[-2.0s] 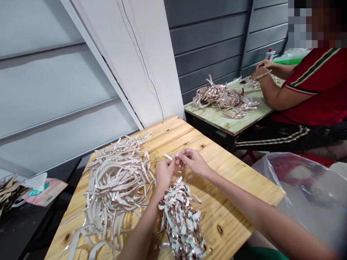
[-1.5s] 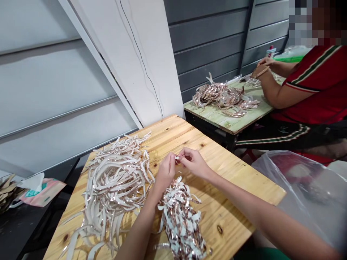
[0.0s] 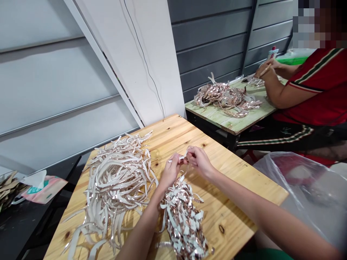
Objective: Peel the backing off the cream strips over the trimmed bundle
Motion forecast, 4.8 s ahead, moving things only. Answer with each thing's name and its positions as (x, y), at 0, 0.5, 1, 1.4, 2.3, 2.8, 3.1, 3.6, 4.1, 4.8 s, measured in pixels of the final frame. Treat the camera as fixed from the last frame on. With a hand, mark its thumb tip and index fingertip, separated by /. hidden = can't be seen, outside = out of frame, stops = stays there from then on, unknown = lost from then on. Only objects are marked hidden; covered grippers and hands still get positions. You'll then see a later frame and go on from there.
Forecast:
cream and rose-gold strip: (181, 157) (183, 161) (183, 159) (183, 157) (168, 155) (171, 157) (172, 162) (177, 158) (178, 155) (173, 159)
left hand: (179, 152)/(180, 163) (184, 158)/(188, 163) (188, 161)/(189, 166) (181, 155)/(189, 163) (169, 152)/(177, 159) (177, 154)/(177, 163) (179, 156)/(183, 165) (175, 151)/(175, 162) (172, 151)/(173, 162) (180, 156)/(178, 164)
right hand: (188, 149)/(193, 157) (190, 150)/(196, 155) (190, 151)/(195, 158) (189, 151)/(194, 158) (199, 139)/(196, 144) (179, 157)/(181, 164) (180, 159)/(183, 165) (186, 153)/(191, 158) (190, 149)/(196, 153) (179, 160)/(183, 166)

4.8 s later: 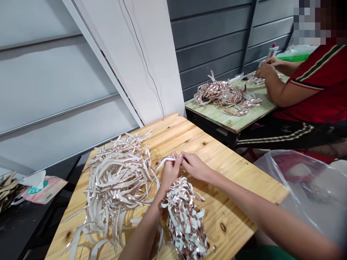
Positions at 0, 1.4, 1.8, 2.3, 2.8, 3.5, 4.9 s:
cream and rose-gold strip: (173, 157) (175, 153) (176, 157) (172, 151) (178, 144) outside hidden
left hand: (181, 155)/(179, 163) (174, 153)/(180, 156) (180, 155)/(182, 155) (173, 147)/(173, 148) (176, 141)/(175, 144) unknown
right hand: (179, 159)/(183, 165) (189, 145)/(191, 146) (185, 149)/(190, 151) (180, 158)/(183, 164) (190, 151)/(196, 161) outside unknown

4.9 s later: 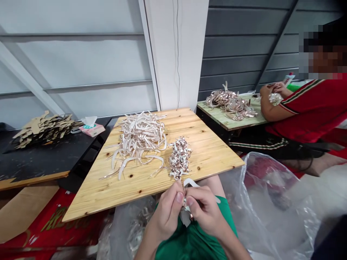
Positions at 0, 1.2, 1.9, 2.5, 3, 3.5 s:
cream and rose-gold strip: (185, 196) (180, 186) (183, 177) (181, 175) (163, 155) hidden
left hand: (180, 194)/(183, 207) (175, 182)/(177, 192) (177, 174)/(176, 184) (172, 173)/(174, 183) (138, 156)/(139, 164) (127, 123)/(127, 124)
right hand: (184, 198)/(194, 216) (181, 179)/(184, 196) (180, 172)/(186, 182) (179, 168)/(184, 180) (193, 148)/(194, 156) (180, 152)/(178, 143)

